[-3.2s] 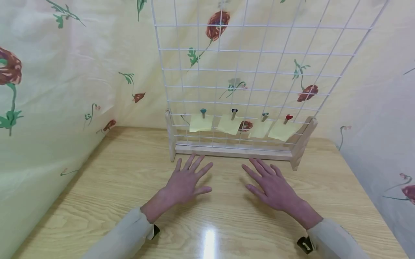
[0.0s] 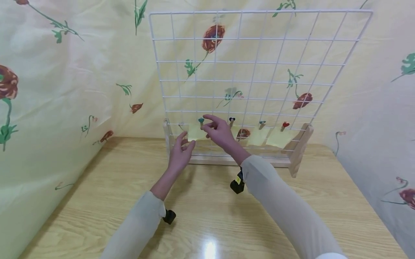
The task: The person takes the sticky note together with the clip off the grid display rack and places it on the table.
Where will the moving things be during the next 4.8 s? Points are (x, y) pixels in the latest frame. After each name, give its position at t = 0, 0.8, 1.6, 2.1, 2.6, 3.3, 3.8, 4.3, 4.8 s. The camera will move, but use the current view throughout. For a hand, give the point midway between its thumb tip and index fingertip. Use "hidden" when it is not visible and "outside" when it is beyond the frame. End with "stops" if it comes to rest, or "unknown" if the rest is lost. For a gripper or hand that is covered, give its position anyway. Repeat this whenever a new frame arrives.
yellow sticky note: (196, 132) (196, 132) (198, 133) (198, 133) (197, 135) (197, 144) (195, 151) (195, 155) (189, 160)
teal heart wooden clip: (202, 122) (201, 121) (200, 121) (201, 119) (201, 119) (207, 126) (215, 132) (224, 144) (234, 151)
left hand: (197, 136) (197, 132) (199, 133) (198, 133) (195, 135) (196, 146) (193, 152) (191, 157) (187, 162)
right hand: (209, 121) (205, 119) (204, 119) (206, 117) (205, 117) (210, 125) (219, 132) (228, 144) (239, 151)

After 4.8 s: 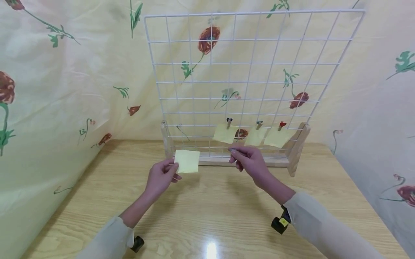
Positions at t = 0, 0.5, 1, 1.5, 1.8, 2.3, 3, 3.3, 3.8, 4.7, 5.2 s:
yellow sticky note: (187, 161) (183, 164) (180, 165) (179, 167) (178, 168) (178, 168) (177, 170) (177, 171) (177, 173) stops
teal heart wooden clip: (231, 151) (241, 155) (245, 156) (250, 158) (252, 159) (256, 161) (258, 163) (260, 166) (261, 168) (263, 172) (263, 175)
left hand: (185, 163) (181, 166) (178, 168) (177, 169) (177, 170) (176, 171) (175, 172) (174, 173) (174, 174) stops
right hand: (237, 151) (246, 154) (251, 155) (256, 157) (259, 158) (261, 160) (264, 163) (265, 166) (266, 168) (269, 171) (270, 174)

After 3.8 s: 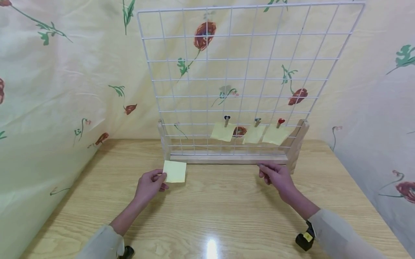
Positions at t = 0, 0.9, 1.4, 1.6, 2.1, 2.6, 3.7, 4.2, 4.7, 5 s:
yellow sticky note: (174, 172) (174, 174) (175, 175) (175, 175) (176, 175) (175, 176) (177, 178) (178, 178) stops
teal heart wooden clip: (259, 166) (262, 170) (262, 173) (261, 174) (261, 175) stops
right hand: (264, 166) (268, 169) stops

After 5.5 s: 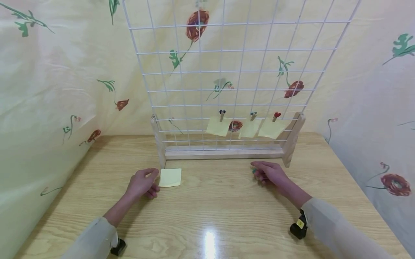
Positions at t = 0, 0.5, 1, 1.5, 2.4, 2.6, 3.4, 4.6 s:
left hand: (164, 171) (168, 169) (176, 166) (184, 162) (198, 153) (201, 150) (211, 138) (217, 129)
right hand: (260, 164) (258, 159) (255, 156) (251, 149) (245, 139) (243, 137) (236, 124) (228, 112)

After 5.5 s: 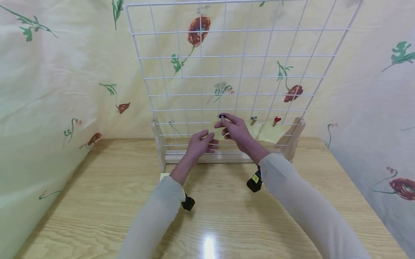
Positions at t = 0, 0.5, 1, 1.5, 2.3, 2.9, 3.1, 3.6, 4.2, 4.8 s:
yellow sticky note: (217, 132) (217, 132) (218, 132) (218, 134) (217, 138) (212, 143) (211, 144) (209, 150) (207, 158) (206, 166)
dark heart wooden clip: (222, 117) (222, 117) (223, 114) (226, 115) (230, 118) (234, 126) (237, 130) (244, 137) (251, 149) (261, 161)
left hand: (220, 132) (221, 134) (220, 134) (218, 136) (218, 142) (214, 146) (212, 149) (207, 159) (207, 166) (207, 173)
right hand: (227, 117) (227, 117) (228, 114) (230, 115) (234, 117) (238, 127) (241, 131) (248, 139) (256, 150) (266, 162)

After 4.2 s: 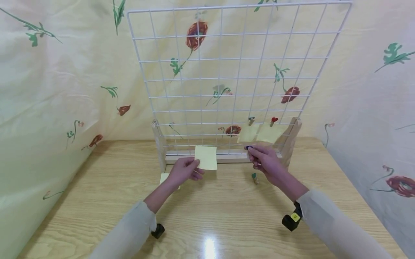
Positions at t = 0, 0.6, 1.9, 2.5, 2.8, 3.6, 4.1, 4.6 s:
yellow sticky note: (206, 158) (205, 166) (201, 176) (207, 178) stops
dark heart wooden clip: (249, 148) (258, 160) (264, 174) (264, 176) stops
left hand: (206, 166) (206, 173) (202, 182) (201, 177) (202, 179) (214, 169) (226, 157) (235, 147)
right hand: (253, 150) (263, 161) (268, 174) (269, 173) (270, 173) (270, 166) (273, 142) (271, 131)

